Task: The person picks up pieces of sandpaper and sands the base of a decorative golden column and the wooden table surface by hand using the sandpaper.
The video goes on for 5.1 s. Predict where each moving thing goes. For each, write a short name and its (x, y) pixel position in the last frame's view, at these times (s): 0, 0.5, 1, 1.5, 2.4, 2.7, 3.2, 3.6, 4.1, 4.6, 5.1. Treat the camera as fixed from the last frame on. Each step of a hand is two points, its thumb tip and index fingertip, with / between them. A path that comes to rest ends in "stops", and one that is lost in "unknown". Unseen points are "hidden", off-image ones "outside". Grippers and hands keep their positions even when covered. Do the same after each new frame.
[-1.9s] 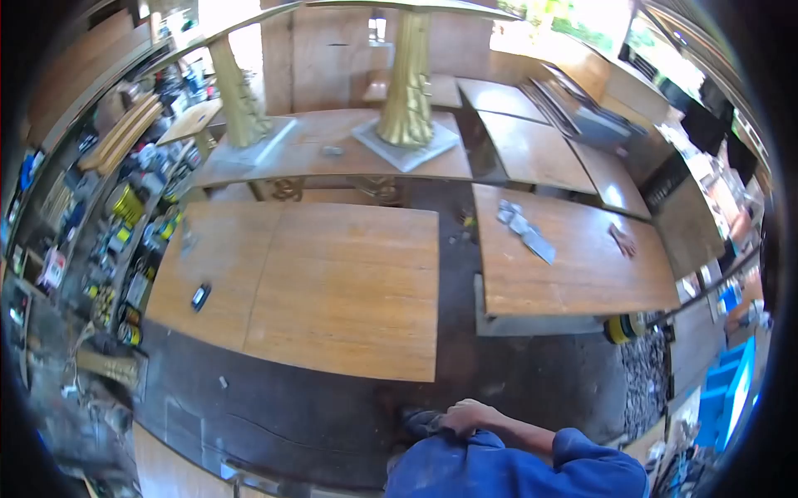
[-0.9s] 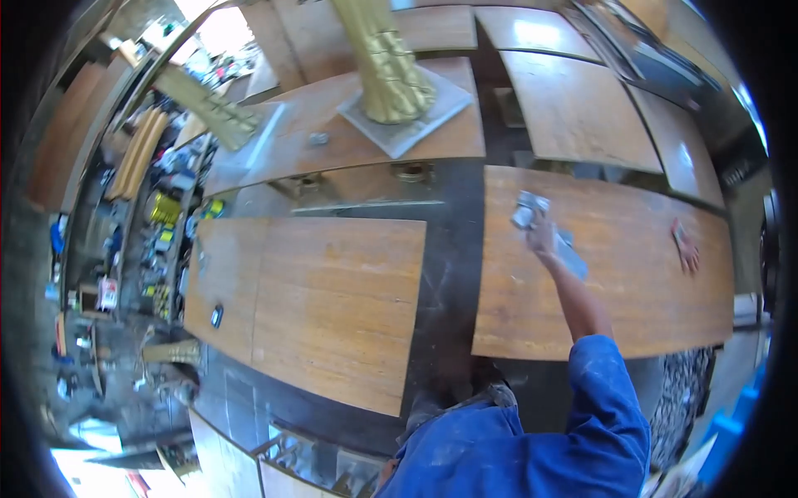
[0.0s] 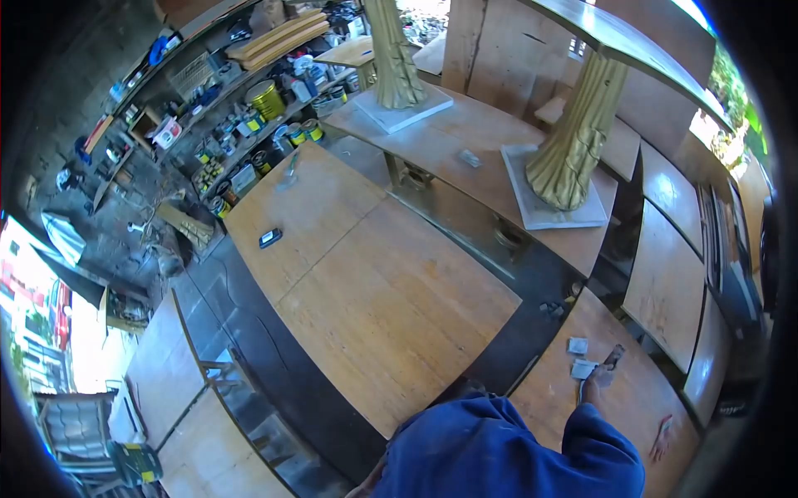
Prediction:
worn white-speckled folded sandpaper: (615, 356) (495, 277) (492, 205) (490, 244) (472, 232) (475, 226) (481, 190) (473, 205) (450, 147) (504, 111) (521, 126)
left hand: (387, 462)/(389, 463) (440, 334)/(439, 331) (440, 312)/(441, 310) (458, 320)/(460, 319) (469, 313)/(477, 321) (476, 280)/(485, 290) (473, 234)/(478, 240) (461, 258)/(460, 264) (429, 185)/(428, 192) (489, 149)/(489, 153) (490, 133)/(489, 137)
right hand: (582, 372)/(582, 370) (493, 315)/(489, 318) (700, 113)/(701, 101) (685, 84)/(683, 71) (561, 246)/(555, 240) (541, 260)/(536, 258) (521, 199)/(514, 190) (501, 174)/(505, 157) (493, 137)/(499, 130) (496, 152)/(501, 142) (498, 173)/(508, 170)

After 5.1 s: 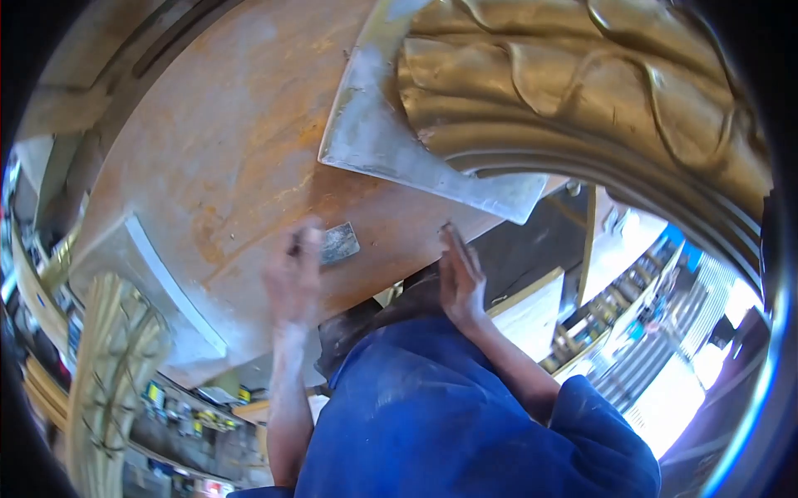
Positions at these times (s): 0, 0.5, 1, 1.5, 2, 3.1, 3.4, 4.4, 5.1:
worn white-speckled folded sandpaper: (455, 247) (475, 209) (437, 180) (468, 193) (450, 181) (416, 171) (410, 164) (386, 157) (414, 170)
left hand: (319, 234)/(316, 220) (293, 152)/(276, 128) (291, 156)/(273, 133) stops
right hand: (444, 262)/(446, 230) (444, 242)/(444, 212) (444, 216)/(468, 195) (458, 221)/(483, 197) (440, 215)/(474, 192) (426, 217)/(450, 191) (442, 221)/(466, 196) (399, 213)/(424, 178) (433, 215)/(467, 192)

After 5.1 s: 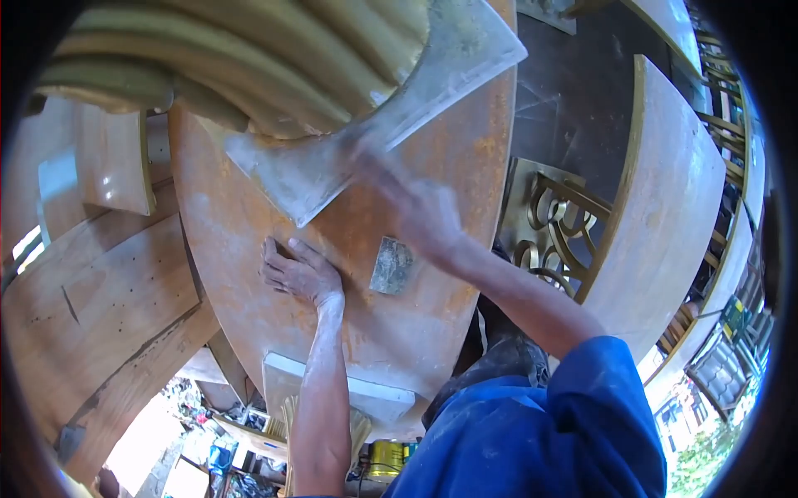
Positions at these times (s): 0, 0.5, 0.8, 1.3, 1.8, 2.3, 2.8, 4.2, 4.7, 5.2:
worn white-speckled folded sandpaper: (358, 153) (434, 90) (420, 111) (463, 84) (473, 145) (480, 148) (439, 213) stops
gray-green folded sandpaper: (393, 265) (393, 265) (393, 265) (393, 265) (393, 265) (393, 265) (372, 287) (419, 122) (469, 83) (414, 122)
right hand: (423, 161)/(398, 116) (464, 149)/(442, 104) (446, 158)/(420, 114) (431, 169)/(415, 126) (485, 126)/(482, 119) (458, 166)/(460, 137) (396, 277)/(386, 265) (513, 89)/(507, 43) (473, 113)/(473, 66) (431, 161)/(396, 126)

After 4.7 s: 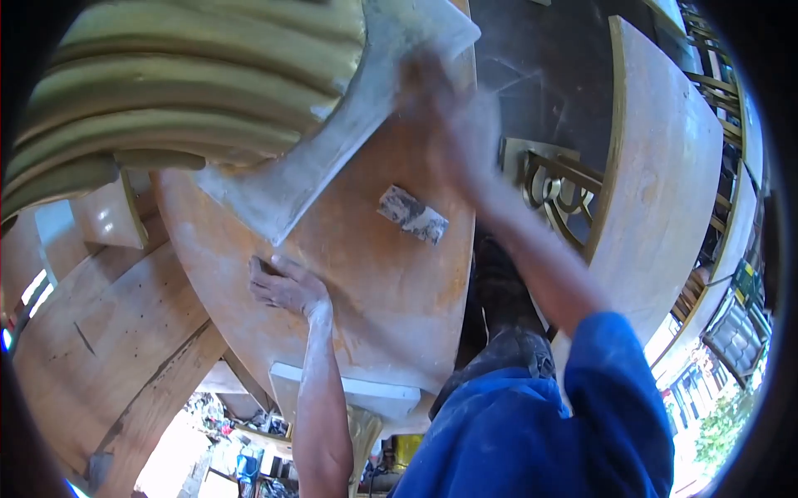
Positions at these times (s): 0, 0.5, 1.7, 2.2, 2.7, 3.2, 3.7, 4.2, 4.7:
gray-green folded sandpaper: (420, 75) (367, 127) (381, 62) (378, 109) (339, 163) (399, 112) (359, 117) (328, 134) (353, 117)
right hand: (429, 106)/(420, 57) (392, 164)/(346, 136) (395, 131)/(369, 91) (363, 164)/(337, 128) (366, 158)/(349, 118) (383, 143)/(361, 108) (363, 140)/(334, 101) (354, 161)/(320, 124) (357, 158)/(322, 116)

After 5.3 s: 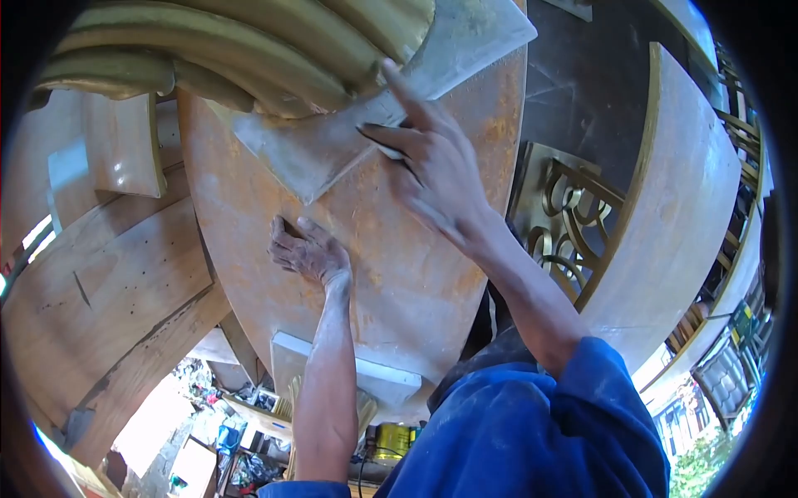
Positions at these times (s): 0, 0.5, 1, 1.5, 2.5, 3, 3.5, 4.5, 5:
worn white-speckled folded sandpaper: (450, 196) (450, 196) (450, 196) (450, 196) (450, 196) (450, 196) (450, 196) (456, 191) (437, 208)
gray-green folded sandpaper: (384, 142) (332, 107) (421, 111) (308, 171) (164, 122) (423, 126) (441, 78) (394, 204) (394, 204)
right hand: (390, 153)/(379, 131) (340, 125)/(359, 65) (326, 99)/(332, 43) (337, 165)/(331, 96) unknown

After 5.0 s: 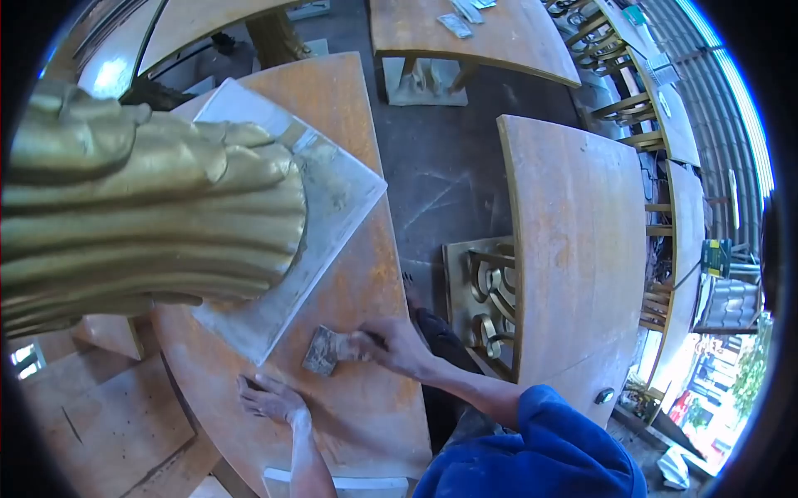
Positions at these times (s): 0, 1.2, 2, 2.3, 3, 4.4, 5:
worn white-speckled folded sandpaper: (353, 347) (318, 319) stops
dark sandpaper with printed tan backing: hidden (420, 118) (397, 366) (386, 385) (387, 384) (395, 388) (351, 260)
left hand: (258, 377)/(244, 378) (259, 375)/(247, 376) (260, 374)/(243, 376) (359, 401)/(348, 381) (373, 395)/(380, 388) (375, 383)/(374, 377) (288, 362)/(249, 358)
right hand: (363, 336)/(362, 333) (426, 124)/(420, 130) (394, 383)/(390, 364) (399, 385)/(392, 370) (410, 374)/(397, 364) (405, 395)/(388, 376) (358, 276)/(338, 256)

